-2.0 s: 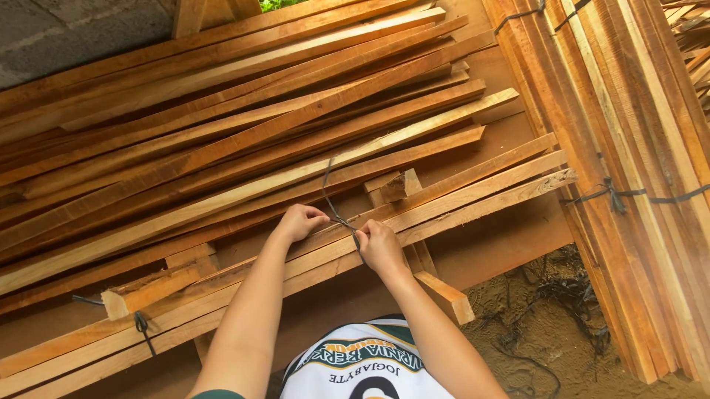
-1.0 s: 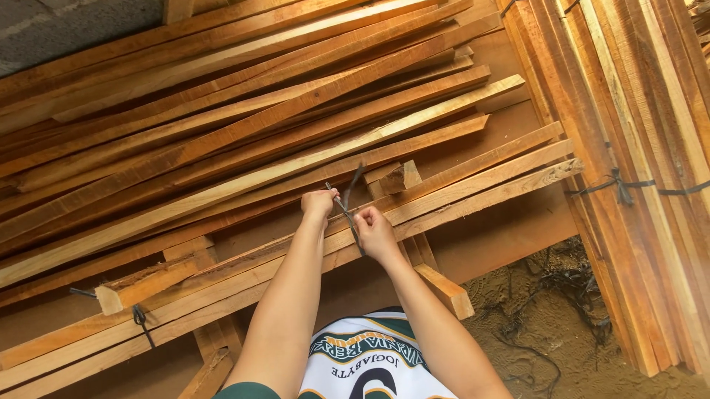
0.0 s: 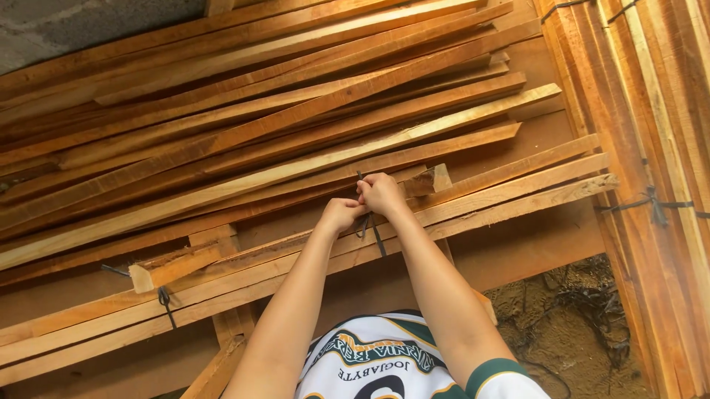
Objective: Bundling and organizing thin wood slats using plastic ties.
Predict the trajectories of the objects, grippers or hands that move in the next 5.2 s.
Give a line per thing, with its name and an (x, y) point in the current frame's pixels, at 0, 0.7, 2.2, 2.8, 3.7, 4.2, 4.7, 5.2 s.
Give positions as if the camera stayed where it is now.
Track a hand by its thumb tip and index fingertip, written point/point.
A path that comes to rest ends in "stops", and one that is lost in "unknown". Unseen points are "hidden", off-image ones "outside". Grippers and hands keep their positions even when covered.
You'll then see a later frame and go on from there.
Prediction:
tied bundle of wood slats: (277, 266) (277, 266) (303, 315) (311, 303) (300, 304) (303, 300) (291, 314) (293, 300)
black plastic tie: (367, 213) (379, 199) (422, 270) (425, 261) (421, 259) (428, 260) (422, 264) (440, 260)
left hand: (370, 212)/(364, 211) (318, 239)/(306, 222) (322, 306)/(308, 277) (332, 297)/(311, 272) (315, 301)/(310, 265) (305, 293)/(312, 268) (318, 312)/(317, 316) (263, 287)/(281, 296)
right hand: (360, 186)/(358, 190) (316, 223)/(330, 217) (357, 307)/(360, 267) (360, 297)/(361, 260) (359, 309)/(350, 257) (374, 292)/(369, 258) (331, 284)/(357, 266) (304, 274)/(338, 259)

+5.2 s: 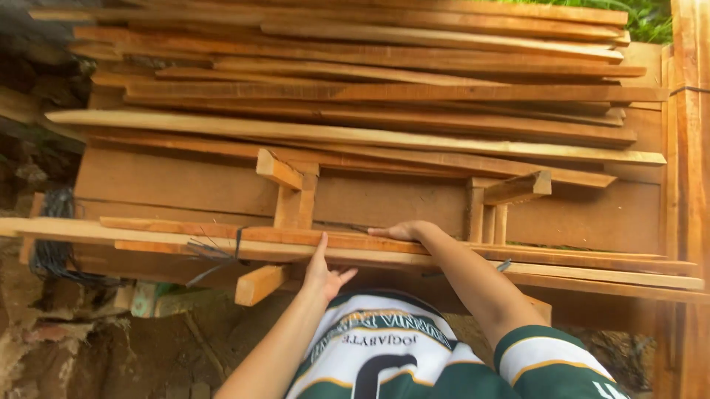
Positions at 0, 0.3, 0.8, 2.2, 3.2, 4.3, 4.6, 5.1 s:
tied bundle of wood slats: (349, 248) (334, 228) (337, 239) (343, 239) (336, 243) (331, 241) stops
black plastic tie: (499, 266) (437, 224) (440, 234) (433, 262) (429, 251) (428, 252) (424, 249) (428, 241)
left hand: (326, 228)/(327, 249) (324, 222)/(325, 230) (319, 232)/(322, 240) (402, 232)/(393, 224) (417, 260)/(405, 224) (378, 276)/(397, 224) (376, 272)/(384, 221) (326, 267)/(337, 215)
right hand: (366, 232)/(391, 237) (365, 227)/(388, 222) (367, 228)/(388, 232) (424, 209)/(433, 218) (460, 241)/(439, 262) (468, 246)/(449, 261) (420, 275)/(424, 292) (382, 274)/(379, 220)

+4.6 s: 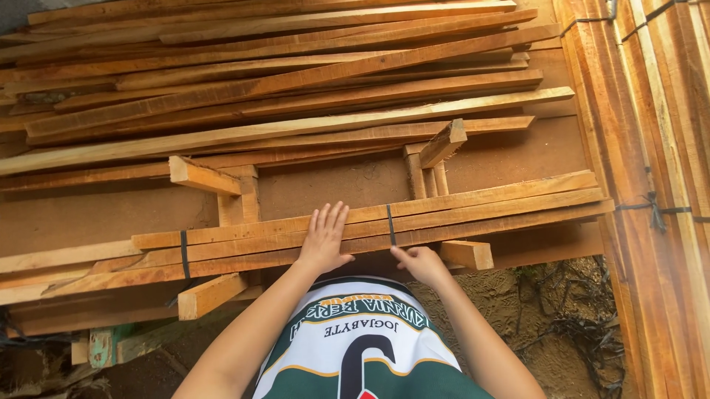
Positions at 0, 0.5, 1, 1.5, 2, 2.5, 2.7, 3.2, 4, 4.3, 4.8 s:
tied bundle of wood slats: (293, 241) (294, 238) (296, 234) (300, 235) (302, 239) (291, 233) (291, 242) (285, 253) (281, 249) stops
black plastic tie: (390, 225) (393, 216) (393, 207) (402, 232) (403, 232) (395, 238) (397, 220) hidden hidden hidden hidden
left hand: (349, 259)/(345, 206) (301, 266)/(300, 212) (306, 260)/(302, 208) (302, 234)/(318, 251) (309, 242)/(324, 266) (313, 262)/(314, 255) (314, 261)/(316, 251) (323, 276)/(325, 264) (325, 256)/(308, 227) (310, 217)/(302, 234) (307, 222)/(301, 229)
right hand: (391, 251)/(400, 267) (354, 259)/(340, 207) (350, 259)/(343, 203) (342, 224)/(361, 210) (343, 228)/(357, 218) (337, 239)/(350, 209) (341, 255)/(346, 218) (353, 266)/(346, 220) (347, 233)/(361, 225) (354, 208)/(376, 219) (365, 207)/(381, 211)

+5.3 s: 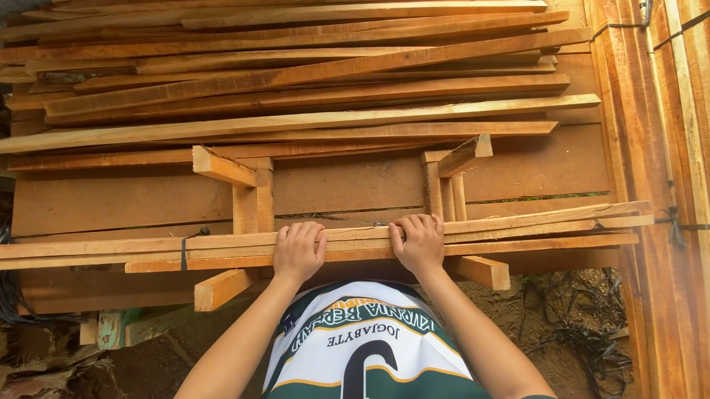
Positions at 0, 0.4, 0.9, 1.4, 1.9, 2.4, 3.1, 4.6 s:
tied bundle of wood slats: (294, 247) (293, 244) (296, 249) (297, 247) (297, 246) (295, 246) (299, 239) (298, 231)
black plastic tie: (384, 225) (393, 232) (405, 241) (408, 240) (406, 239) (408, 238) (411, 237) (403, 206)
left hand: (325, 238)/(322, 228) (331, 238)/(321, 227) (330, 238)/(319, 233) (396, 267)/(391, 223) (385, 261)/(386, 224) (328, 220)/(322, 214) (307, 240)/(310, 247) (296, 234)/(307, 239)
right hand: (390, 225)/(396, 225) (390, 224)/(394, 224) (410, 227)/(403, 234) (450, 215)/(425, 241) (443, 217)/(429, 239) (392, 232)/(393, 223) (347, 213)/(378, 218) (334, 212)/(359, 212)

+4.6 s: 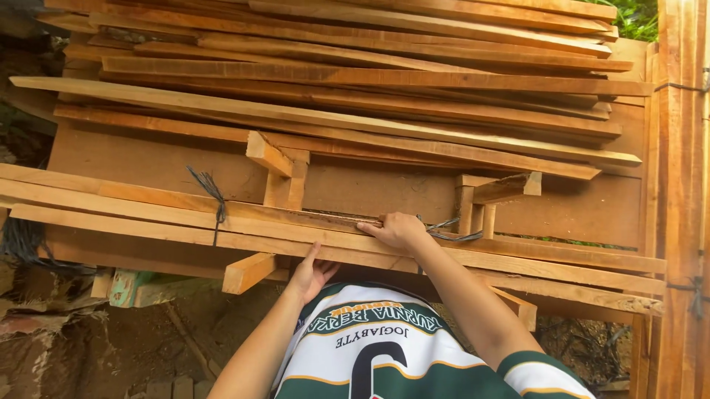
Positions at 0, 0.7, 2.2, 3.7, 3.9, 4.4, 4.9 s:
black plastic tie: (428, 234) (421, 237) (418, 233) (415, 238) (404, 233) (417, 241) (402, 222)
left hand: (318, 239)/(324, 244) (427, 251)/(406, 228) (390, 224)/(374, 228) (375, 274)/(395, 225) (375, 273)/(394, 225) (376, 273)/(394, 225) (390, 258)/(386, 222)
right hand: (362, 228)/(383, 231) (479, 257)/(444, 268) (417, 208)/(429, 230) (406, 282)/(417, 229) (400, 284)/(409, 229) (412, 288)/(421, 230) (394, 265)/(409, 219)

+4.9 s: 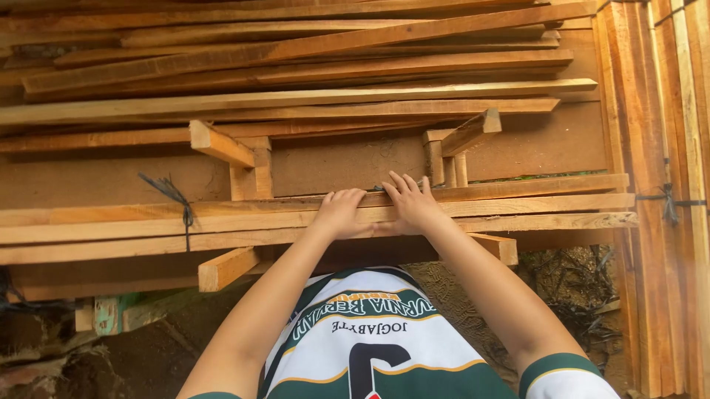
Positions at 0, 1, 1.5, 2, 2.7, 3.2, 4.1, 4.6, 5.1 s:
tied bundle of wood slats: (295, 221) (285, 206) (282, 206) (295, 209) (275, 201) (278, 204) (294, 224) (292, 224) (284, 308)
black plastic tie: (378, 188) (363, 172) (356, 178) (368, 177) (347, 172) (357, 172) (391, 195) (415, 221) (511, 383)
left hand: (373, 227)/(363, 192) (222, 212)/(234, 218) (206, 214)/(214, 223) (229, 219)/(233, 222) (177, 215)/(200, 217) (171, 232)/(202, 232) (254, 237)/(273, 234) (243, 236)/(262, 233) (199, 312)/(244, 267)
right hand: (379, 232)/(386, 184) (185, 211)/(219, 197) (180, 214)/(216, 203) (181, 210)/(213, 205) (164, 216)/(203, 203) (223, 181)/(227, 169) (355, 190)/(366, 200) (374, 215)/(385, 203) (412, 297)/(440, 248)

